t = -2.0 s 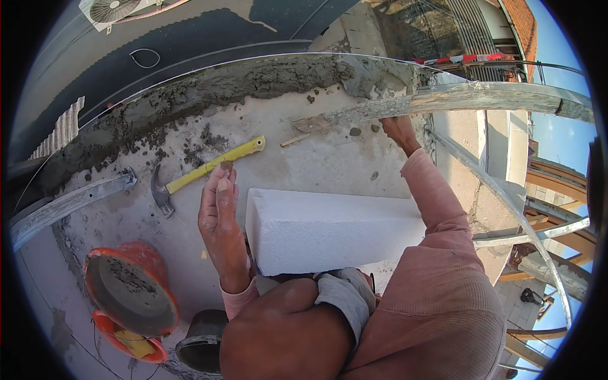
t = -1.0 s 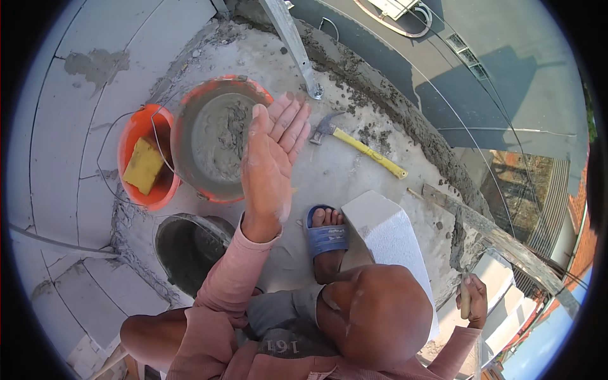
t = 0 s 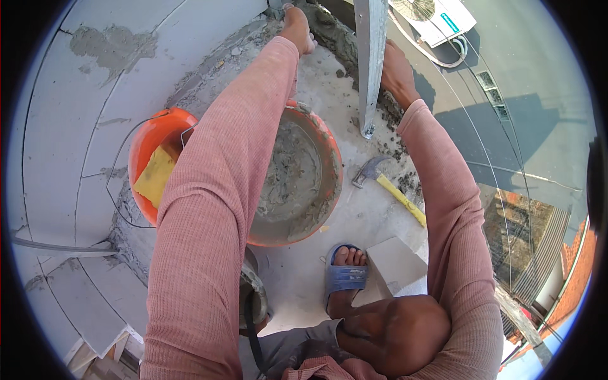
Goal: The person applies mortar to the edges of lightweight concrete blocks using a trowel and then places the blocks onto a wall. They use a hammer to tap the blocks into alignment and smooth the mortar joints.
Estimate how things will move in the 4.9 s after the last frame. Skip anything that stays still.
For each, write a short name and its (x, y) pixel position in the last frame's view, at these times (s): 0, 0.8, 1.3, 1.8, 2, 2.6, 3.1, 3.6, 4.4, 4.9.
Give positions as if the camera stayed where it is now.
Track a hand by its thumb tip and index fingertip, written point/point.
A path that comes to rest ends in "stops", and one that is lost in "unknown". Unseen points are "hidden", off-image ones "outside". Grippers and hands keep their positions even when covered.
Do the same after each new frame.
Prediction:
mortar trowel with wooden handle: (340, 38) (341, 32) (395, 73) (424, 117) (449, 176) (451, 327) (352, 287) (330, 225) (265, 214) (279, 214)
black mortar-stained bucket: (252, 294) (252, 294) (252, 294) (252, 294) (252, 294) (252, 294) (252, 294) (226, 278) (151, 282) (151, 282)
left hand: (290, 2)/(302, 21) outside (37, 201)/(95, 162) (125, 293)/(143, 259) (156, 296)/(166, 269) (253, 315)/(268, 282) (169, 280)/(160, 272) (183, 280)/(183, 269) (145, 306)/(128, 291) (245, 291)/(256, 278)
right hand: (368, 47)/(369, 37) (379, 45)/(389, 62) (406, 66)/(405, 80) (436, 123)/(434, 134) (459, 187)/(459, 192) (452, 339)/(453, 302) (390, 332)/(386, 311) (373, 270)/(388, 237) (288, 235)/(315, 237) (319, 257)/(317, 262)

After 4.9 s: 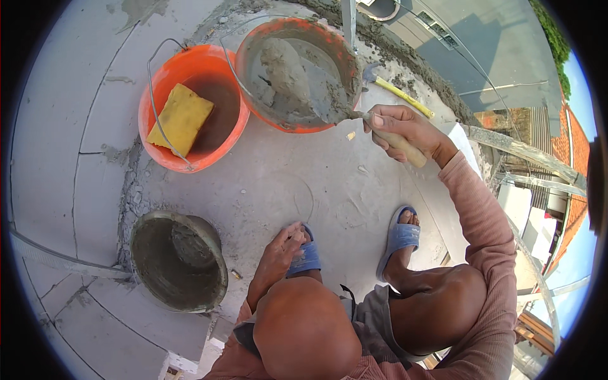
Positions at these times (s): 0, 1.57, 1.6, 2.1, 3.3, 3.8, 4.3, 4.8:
mortar trowel with wooden handle: (321, 97) (447, 181) (445, 183) (386, 107) (348, 99) (492, 207) (440, 234) (372, 89)
left hand: (299, 232)/(301, 224) (285, 224)/(287, 220) (285, 224)/(288, 220) (292, 227)/(292, 222) (297, 229)/(294, 222) (286, 224)/(283, 217) (284, 224)/(280, 216) (291, 229)/(287, 222)
right hand: (372, 118)/(369, 134) (424, 214)/(439, 208) (422, 216)/(438, 210) (412, 156)/(414, 142) (385, 107)/(364, 127) (478, 247)/(468, 235) (425, 262)/(439, 254) (401, 140)/(406, 125)

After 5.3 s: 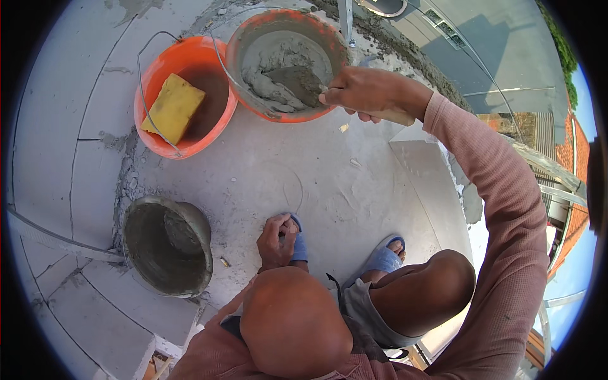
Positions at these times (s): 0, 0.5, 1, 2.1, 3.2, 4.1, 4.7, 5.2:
mortar trowel with wooden handle: (304, 85) (317, 54) (452, 155) (460, 228) (295, 93) (428, 133) (486, 274) (466, 267)
left hand: (291, 222)/(288, 213) (286, 222)/(282, 214) (272, 212)/(270, 205) (275, 212)/(272, 203) (291, 223)/(286, 211) (273, 210)/(271, 203) (267, 201)/(260, 194) (268, 200)/(259, 192)
right hand: (324, 99)/(351, 106) (348, 72)/(346, 99) (452, 179)/(422, 193) (439, 257)/(446, 253) (306, 86)/(313, 108) (433, 151)/(403, 175) (464, 289)/(461, 290) (442, 277)/(448, 277)

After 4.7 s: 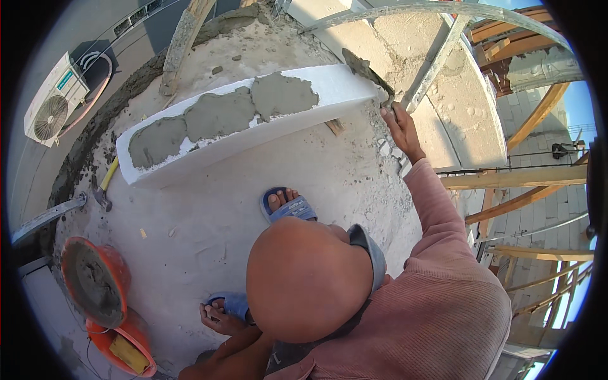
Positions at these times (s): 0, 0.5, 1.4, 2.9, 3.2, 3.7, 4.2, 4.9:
mortar trowel with wooden handle: (372, 78) (346, 107) (112, 259) hidden hidden hidden (108, 281) (108, 281)
white lightweight concrete block: (242, 123) (242, 123) (242, 123) (257, 144) (254, 140) (264, 154) (255, 175) (128, 213)
left hand: (204, 305)/(202, 303) (204, 304)/(201, 302) (230, 296)/(218, 295) (136, 139)/(154, 176) (127, 148)/(142, 154) (141, 164)/(159, 190) (291, 313)/(260, 326) (130, 308)/outside
right hand: (383, 111)/(384, 111) (353, 134)/(358, 125) (140, 263)/(141, 249) (328, 82)/(333, 108) (323, 87)/(322, 111) (328, 89)/(328, 108) (362, 80)/(352, 115) (323, 267)/(301, 321)

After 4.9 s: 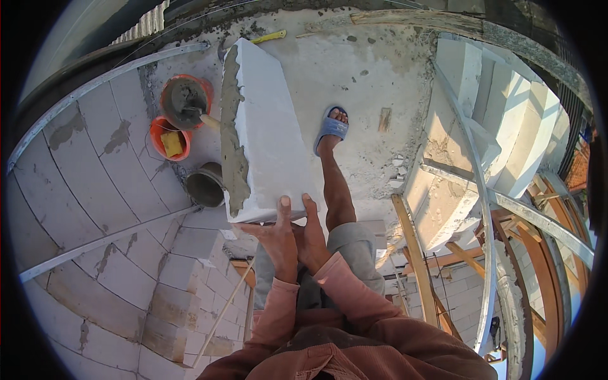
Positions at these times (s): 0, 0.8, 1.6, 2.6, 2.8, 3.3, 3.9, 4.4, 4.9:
white lightweight concrete block: (264, 133) (235, 139) (288, 145) (290, 139) (282, 139) (259, 121) (249, 111) (249, 100) (253, 86)
left hand: (287, 197)/(239, 206) (240, 210)/(210, 215) (295, 212)/(223, 202) (292, 166)/(237, 154) (271, 169)/(228, 162) (200, 137)/(183, 129) (170, 137)/(152, 118) (260, 165)/(283, 139) (224, 133)/(273, 102)
right hand: (305, 196)/(288, 198) (280, 82)/(266, 93) (344, 113)/(331, 110) (328, 134)/(342, 110) (329, 127)/(342, 107) (302, 117)/(335, 102) (307, 114)/(333, 98) (304, 112)/(325, 90) (303, 108)/(324, 81)

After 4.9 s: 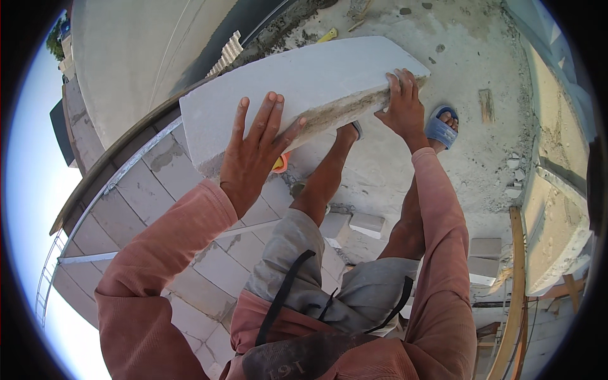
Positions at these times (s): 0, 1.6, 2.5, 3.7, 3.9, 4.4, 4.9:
white lightweight concrete block: (299, 100) (176, 92) (189, 61) (201, 54) stops
left hand: (269, 156)/(304, 116) (170, 119)/(146, 87) (187, 93)/(171, 66) (184, 88)/(183, 62) (181, 85)/(179, 62) (181, 89)/(180, 65) (182, 91)/(177, 65)
right hand: (379, 107)/(387, 71) (255, 96)/(184, 25) (218, 28)/(179, 23) (239, 41)/(203, 23) (237, 41)/(203, 25) (236, 47)/(201, 28) (235, 50)/(203, 26)

